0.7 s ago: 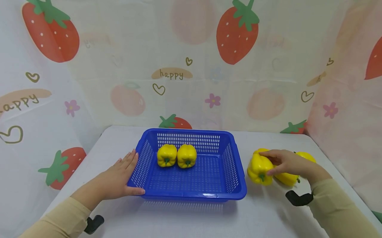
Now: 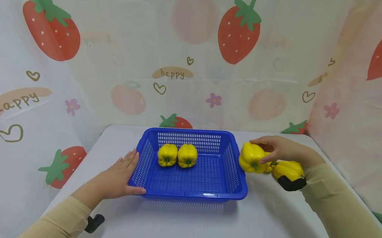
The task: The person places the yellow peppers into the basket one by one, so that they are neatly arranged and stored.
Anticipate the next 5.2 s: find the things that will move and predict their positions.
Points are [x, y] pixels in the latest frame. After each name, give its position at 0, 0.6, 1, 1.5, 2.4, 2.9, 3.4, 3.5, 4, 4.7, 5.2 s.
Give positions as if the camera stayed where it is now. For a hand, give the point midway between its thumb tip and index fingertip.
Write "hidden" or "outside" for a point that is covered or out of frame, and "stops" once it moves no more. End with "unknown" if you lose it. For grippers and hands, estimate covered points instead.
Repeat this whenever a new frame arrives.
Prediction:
yellow bell pepper: [252, 158] [236, 151] [225, 151] [216, 148] [208, 149] [207, 152] [207, 155] [207, 155] [207, 160] [205, 157] [204, 158]
right hand: [246, 149] [232, 144] [221, 143] [212, 141] [205, 142] [204, 144] [202, 147] [201, 148] [202, 152] stops

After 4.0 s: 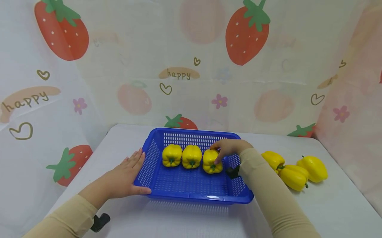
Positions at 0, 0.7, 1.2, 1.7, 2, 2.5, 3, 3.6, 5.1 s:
right hand: [207, 154] [207, 152] [206, 152] [207, 148] [209, 145] [215, 140] [226, 137] [248, 139] [283, 160]

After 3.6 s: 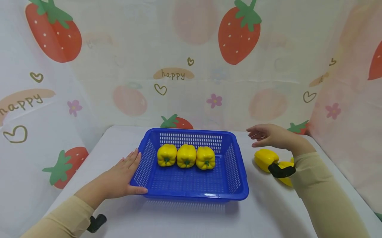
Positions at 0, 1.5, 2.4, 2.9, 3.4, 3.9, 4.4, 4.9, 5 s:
right hand: [242, 137] [277, 157] [279, 165] [282, 167] [284, 169] [282, 168] [278, 167] stops

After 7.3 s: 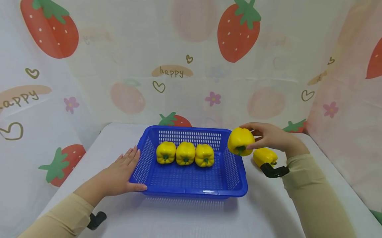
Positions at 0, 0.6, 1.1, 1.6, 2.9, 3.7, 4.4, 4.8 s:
yellow bell pepper: [241, 141] [216, 144] [198, 143] [180, 147] [166, 166] [167, 175] [167, 178] [165, 178]
right hand: [236, 137] [212, 139] [195, 139] [179, 142] [164, 159] [163, 168] stops

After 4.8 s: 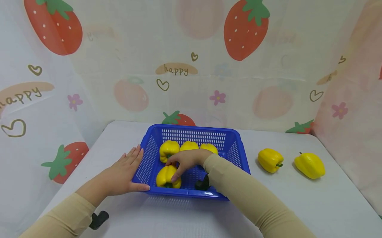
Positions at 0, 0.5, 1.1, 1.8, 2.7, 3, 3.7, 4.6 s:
right hand: [167, 169] [168, 169] [169, 163] [172, 155] [196, 138] [207, 133] [241, 132] [265, 143]

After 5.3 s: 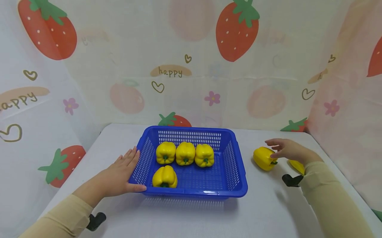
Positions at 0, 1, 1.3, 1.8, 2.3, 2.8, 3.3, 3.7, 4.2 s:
yellow bell pepper: [264, 159] [266, 160] [266, 162] [266, 162] [266, 162] [265, 156] [259, 146] [251, 143] [233, 142]
right hand: [259, 147] [259, 153] [259, 155] [259, 156] [260, 155] [260, 149] [255, 139] [248, 137] [232, 136]

